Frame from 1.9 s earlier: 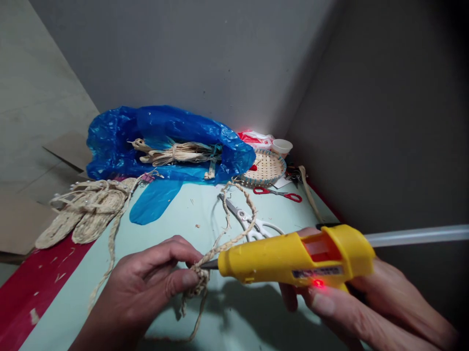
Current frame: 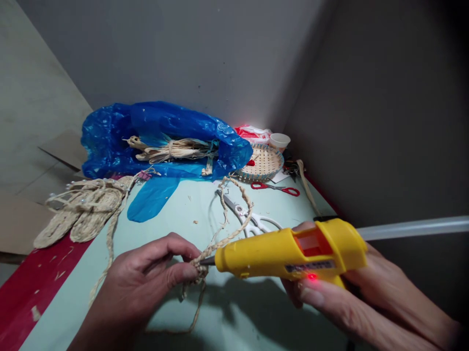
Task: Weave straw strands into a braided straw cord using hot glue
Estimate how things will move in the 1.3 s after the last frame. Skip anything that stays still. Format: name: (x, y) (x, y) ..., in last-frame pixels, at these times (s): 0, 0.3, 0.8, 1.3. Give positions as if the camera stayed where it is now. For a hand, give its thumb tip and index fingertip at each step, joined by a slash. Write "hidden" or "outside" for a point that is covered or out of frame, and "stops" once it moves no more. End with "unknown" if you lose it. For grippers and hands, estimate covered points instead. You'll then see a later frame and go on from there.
left hand: (199, 262)/(195, 264) (198, 261)/(194, 262) (197, 259)/(193, 261) (198, 255)/(190, 252)
right hand: (299, 292)/(282, 271) (301, 295)/(286, 276) (304, 292)/(284, 261) (304, 302)/(285, 274)

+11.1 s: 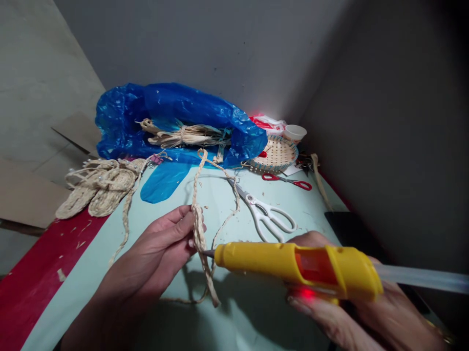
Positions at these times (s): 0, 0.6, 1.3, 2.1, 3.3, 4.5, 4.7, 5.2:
yellow hot glue gun: hidden (312, 228) (314, 249) stops
coiled braided straw cord: (199, 237) (194, 233) (221, 273) (176, 242) (190, 241) (204, 236) (208, 241) (208, 239)
left hand: (198, 214)/(200, 215) (196, 214)/(189, 208) (229, 253)/(219, 248) (188, 224)/(165, 215) (201, 229)/(176, 214) (197, 225)/(187, 208) (206, 229)/(186, 216) (194, 222)/(192, 204)

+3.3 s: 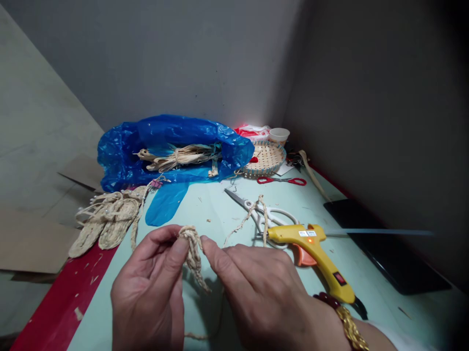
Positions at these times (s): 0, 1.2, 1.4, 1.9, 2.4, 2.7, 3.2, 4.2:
coiled braided straw cord: (193, 252) (206, 246) (211, 250) (211, 248) (220, 235) (220, 239) (218, 239) (204, 251)
left hand: (200, 238)/(178, 230) (197, 236)/(188, 223) (206, 238)/(188, 230) (194, 234)/(192, 218) (143, 215)/(131, 210) (183, 224)/(176, 223) (188, 228)/(190, 260) (215, 241)/(213, 249)
right hand: (221, 273)/(203, 244) (230, 267)/(217, 262) (237, 269)/(225, 266) (238, 272)/(221, 258) (250, 252)/(226, 233) (255, 259)/(232, 250) (252, 263)/(224, 246) (232, 272)/(214, 255)

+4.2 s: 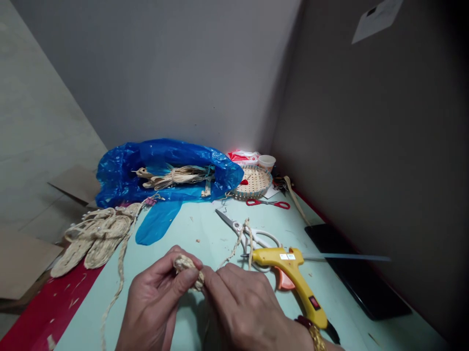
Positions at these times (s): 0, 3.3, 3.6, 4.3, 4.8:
coiled braided straw cord: (189, 271) (149, 255) (160, 259) (174, 270) (180, 283)
white-handled scissors: (247, 234) (247, 234) (240, 235) (248, 231) (235, 265)
left hand: (199, 261)/(197, 269) (152, 238)/(150, 231) (160, 240)/(165, 232) (170, 252)/(173, 243) (189, 267)/(194, 255)
right hand: (212, 292)/(198, 275) (272, 265)/(272, 263) (258, 248)/(252, 242) (263, 236)/(263, 232) (263, 285)/(242, 249)

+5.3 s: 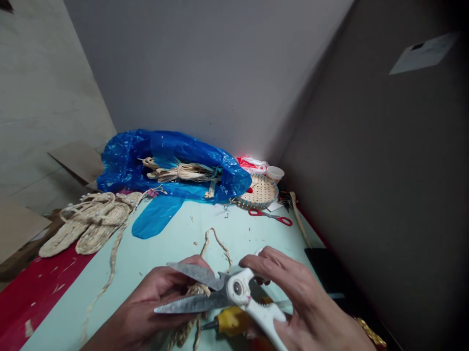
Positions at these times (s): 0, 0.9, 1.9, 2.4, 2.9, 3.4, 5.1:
coiled braided straw cord: (191, 307) (185, 312) (177, 277) (210, 291) (237, 272) (234, 269) (185, 280)
white-handled scissors: (240, 292) (266, 267) (259, 242) (272, 248) stops
left hand: (201, 290)/(206, 275) (199, 293)/(203, 301) (180, 253)/(175, 245) (208, 281)/(199, 264) (191, 263)/(181, 246) (190, 257)/(182, 264) unknown
right hand: (273, 309)/(244, 278) (269, 277)/(258, 260) (264, 241)/(266, 232) (229, 320)/(225, 293) (259, 284)/(254, 281) (259, 280)/(256, 278) (212, 275)/(212, 281)

